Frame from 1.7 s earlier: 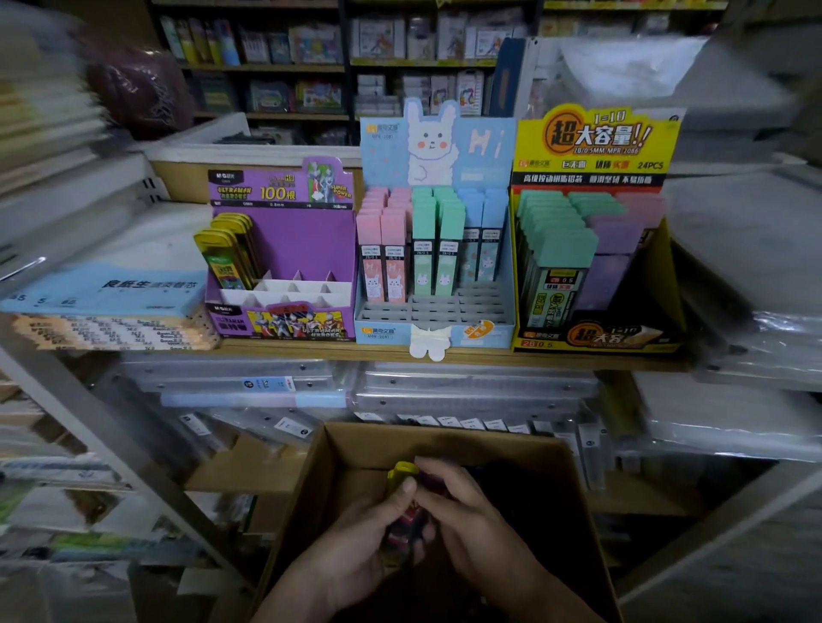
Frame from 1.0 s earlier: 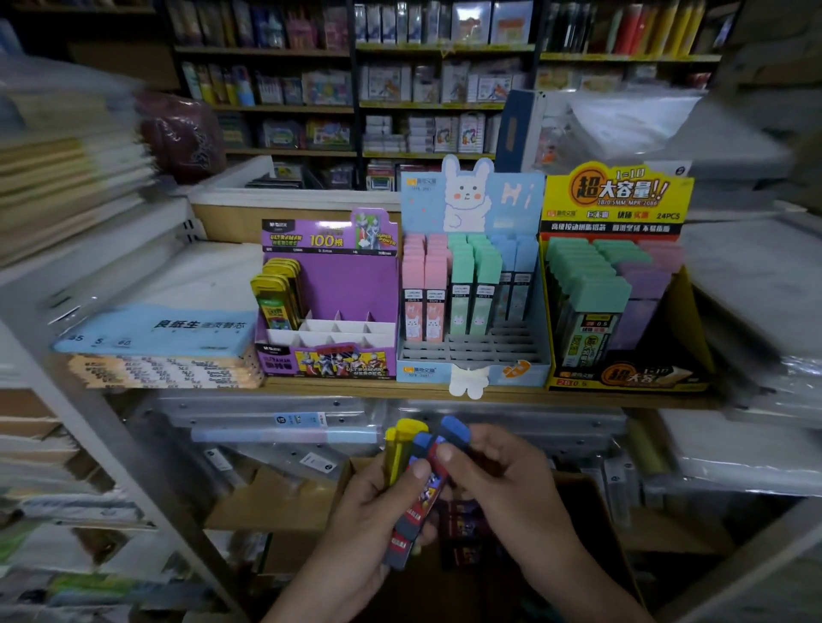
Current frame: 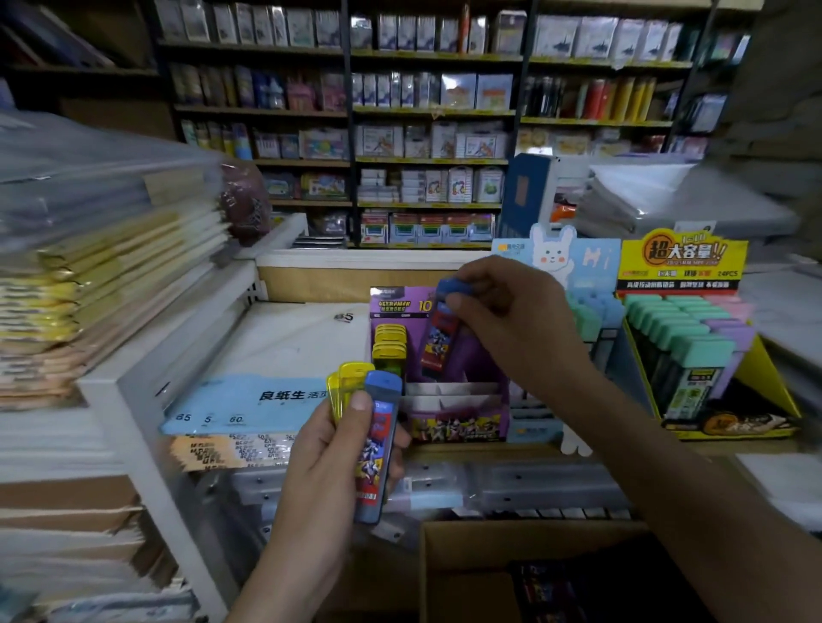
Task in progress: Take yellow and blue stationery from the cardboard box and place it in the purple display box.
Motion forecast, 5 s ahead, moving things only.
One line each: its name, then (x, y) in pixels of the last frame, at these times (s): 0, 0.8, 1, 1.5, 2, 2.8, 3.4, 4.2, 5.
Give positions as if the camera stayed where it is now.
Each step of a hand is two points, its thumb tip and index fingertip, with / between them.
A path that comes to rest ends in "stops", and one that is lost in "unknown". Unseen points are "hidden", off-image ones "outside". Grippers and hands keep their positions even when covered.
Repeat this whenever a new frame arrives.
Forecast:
blue pencil lead case: (441, 328) (419, 354) (419, 352) (422, 338) hidden hidden hidden hidden hidden
blue pencil lead case: (375, 447) (362, 439) (366, 439) (396, 431) (440, 342) (421, 353) stops
yellow pencil lead case: (355, 398) (338, 386) (341, 385) (374, 383) (360, 412) (345, 408) (349, 413) (393, 400) (388, 353)
yellow pencil lead case: (335, 402) (324, 396) (328, 397) (356, 387) (333, 383) (321, 382) (329, 372) (346, 397) (313, 407)
left hand: (362, 396)/(392, 397) (354, 388)/(380, 386) (356, 386)/(384, 386) (382, 375)/(409, 374) (361, 367)/(390, 376) (357, 378)/(366, 395) (333, 380)/(384, 388) (371, 375)/(394, 371) (295, 373)/(341, 364)
right hand: (452, 295)/(455, 285) (423, 342)/(433, 331) (427, 337)/(432, 329) (413, 375)/(418, 369) (468, 293)/(471, 293) (428, 334)/(429, 321) (436, 325)/(433, 321) (408, 342)/(405, 338) (397, 319)/(394, 304)

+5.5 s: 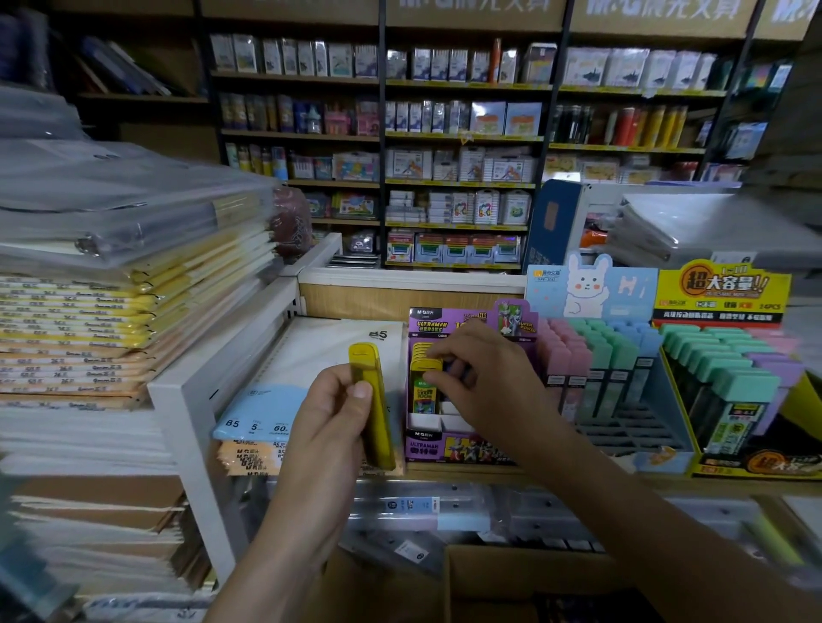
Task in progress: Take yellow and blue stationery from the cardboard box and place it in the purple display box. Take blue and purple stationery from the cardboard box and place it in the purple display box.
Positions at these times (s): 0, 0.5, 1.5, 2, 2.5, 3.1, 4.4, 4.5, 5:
yellow pencil lead case: (425, 389) (439, 375) hidden hidden hidden hidden hidden hidden hidden
yellow pencil lead case: (372, 406) (416, 371) (434, 362) (424, 375) (426, 389) (427, 403) (425, 396) stops
left hand: (363, 383)/(387, 381) (412, 358)/(421, 346) (417, 330)/(428, 311) (411, 349)/(418, 330) (415, 368)/(425, 348) (417, 388)/(414, 381) outside/(567, 586) outside/(565, 580) outside/(568, 614)
right hand: (425, 375)/(427, 352) (487, 394)/(479, 392) (446, 401)/(437, 405) (498, 405)/(491, 412) (497, 406)/(487, 412) (499, 406)/(491, 415) outside outside outside

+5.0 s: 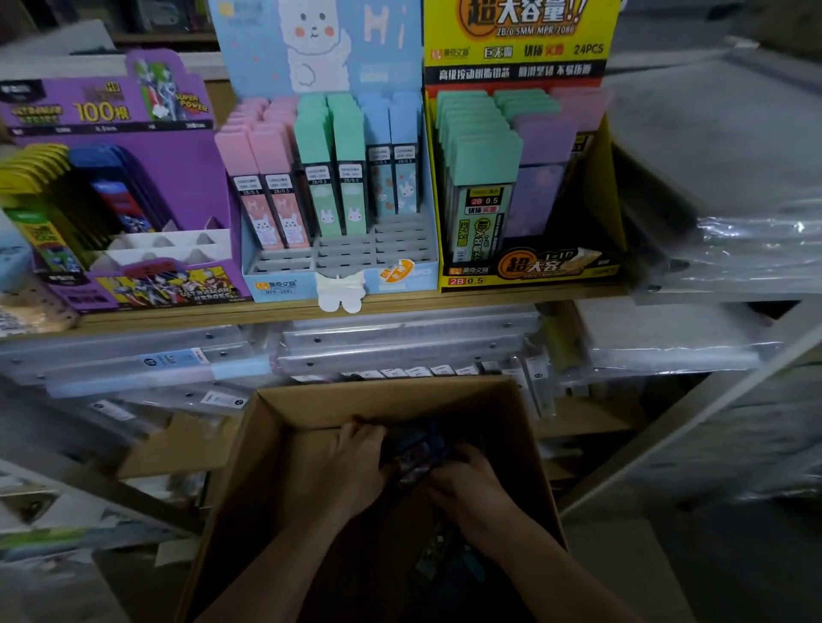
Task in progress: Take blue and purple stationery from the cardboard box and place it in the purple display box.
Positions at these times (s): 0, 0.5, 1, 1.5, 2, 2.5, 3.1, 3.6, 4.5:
blue pencil lead case: hidden hidden hidden hidden (356, 431) (218, 375) outside (46, 162) outside
blue pencil lead case: hidden hidden hidden hidden (336, 452) (164, 390) outside outside outside
blue pencil lead case: hidden (408, 453) (403, 447) (372, 431) (311, 419) (117, 366) outside outside outside
left hand: (396, 453)/(390, 431) (415, 477)/(398, 463) (414, 472)/(399, 455) (382, 457)/(387, 433) (350, 446)/(352, 415) (168, 403)/(187, 366) outside/(12, 333) outside outside
right hand: (427, 478)/(438, 438) (429, 476)/(431, 440) (417, 468)/(410, 447) (385, 469)/(374, 447) (345, 440)/(352, 423) (248, 333)/(256, 330) (21, 83)/outside (54, 121)/(41, 87) outside/(24, 208)

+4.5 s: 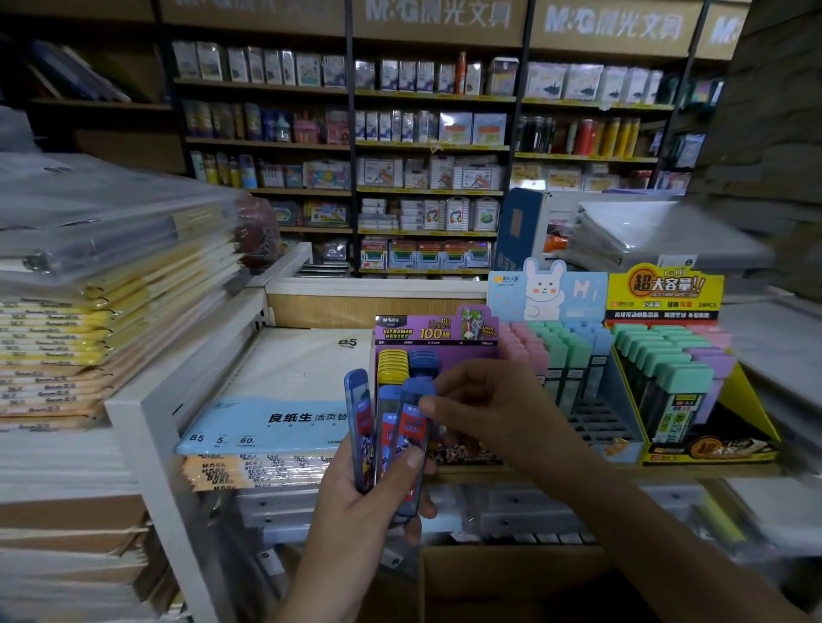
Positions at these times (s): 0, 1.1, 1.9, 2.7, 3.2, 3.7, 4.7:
blue pencil lead case: (411, 443) (424, 381) (424, 383) hidden hidden hidden hidden
blue pencil lead case: (388, 437) (364, 457) (379, 455) (443, 385) (432, 374) (424, 385) (436, 397)
blue pencil lead case: (361, 430) (328, 429) (343, 429) (352, 419) (347, 426) (353, 409) (427, 341)
left hand: (423, 451)/(410, 428) (370, 441)/(384, 447) (386, 445)/(395, 460) (366, 429)/(397, 432) (356, 425)/(373, 403) (361, 420)/(376, 404) (435, 333)/(443, 318)
right hand: (425, 400)/(437, 399) (429, 362)/(431, 352) (433, 362)/(434, 356) (463, 341)/(465, 337) (439, 347)/(438, 335) (423, 379)/(425, 358) (529, 356)/(525, 349)

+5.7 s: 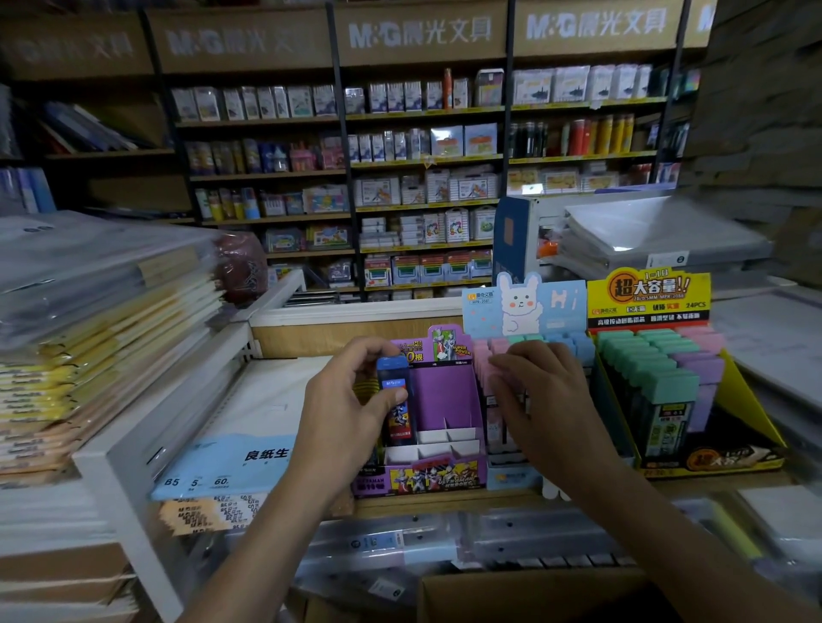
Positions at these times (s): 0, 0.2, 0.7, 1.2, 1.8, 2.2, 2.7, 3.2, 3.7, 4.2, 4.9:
blue pencil lead case: (396, 401) (401, 414) stops
teal pencil lead case: hidden hidden hidden hidden hidden hidden hidden hidden hidden outside (582, 601)
teal pencil lead case: hidden hidden hidden hidden hidden hidden hidden hidden hidden outside (537, 610)
bunch of teal pencil lead cases: hidden hidden hidden outside outside outside outside outside outside outside (534, 609)
left hand: (402, 392)/(400, 356) (412, 417)/(409, 384) (415, 415)/(406, 380) (522, 493)/(519, 475) outside outside outside outside outside outside (546, 600)/(535, 567)
right hand: (498, 383)/(498, 364) (498, 384)/(498, 365) (502, 385)/(500, 364) (621, 511)/(610, 502) outside outside outside outside outside outside (566, 606)/(555, 584)

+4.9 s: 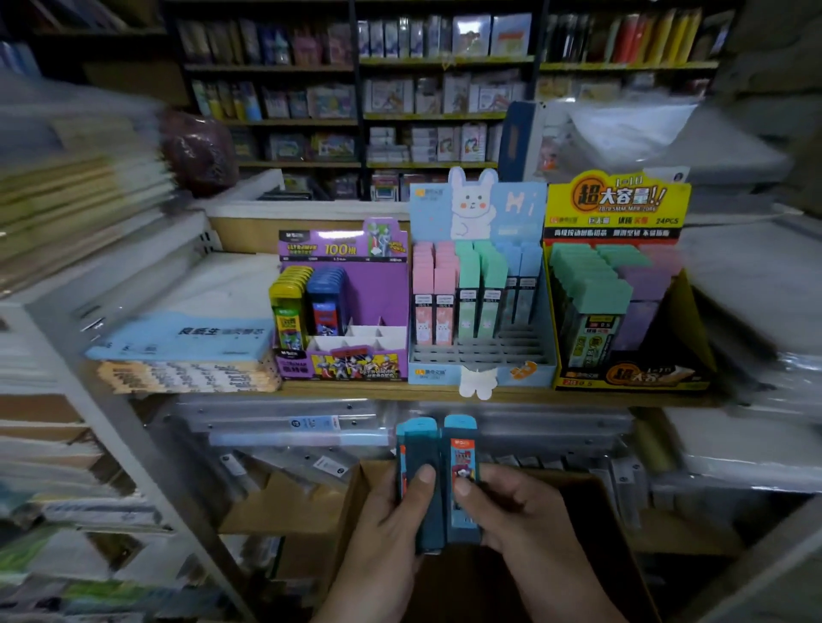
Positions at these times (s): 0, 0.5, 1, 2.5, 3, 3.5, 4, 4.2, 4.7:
teal pencil lead case: (462, 478) (392, 398) (348, 350) (349, 286) (332, 284) (312, 264) (312, 264) (312, 264) hidden
teal pencil lead case: (426, 483) (329, 428) (273, 387) (283, 346) (301, 341) (320, 341) (349, 313) (357, 268) (356, 286)
bunch of teal pencil lead cases: (406, 475) (283, 413) (204, 363) (221, 315) (231, 313) (256, 294) (249, 324) (242, 329) (235, 329)
left hand: (433, 475)/(437, 451) (335, 417)/(346, 403) (274, 368)/(301, 359) (284, 327)/(310, 333) (298, 320)/(318, 322) (306, 308)/(342, 329) (304, 323)/(326, 328) (278, 322)/(306, 332) (272, 324)/(297, 320)
right hand: (450, 482)/(446, 464) (393, 406)/(379, 402) (347, 366)/(364, 349) (354, 270)/(364, 258) (348, 253)/(362, 254) (317, 274)/(337, 305) (357, 272)/(363, 264) (367, 240)/(374, 231) (352, 265)/(355, 252)

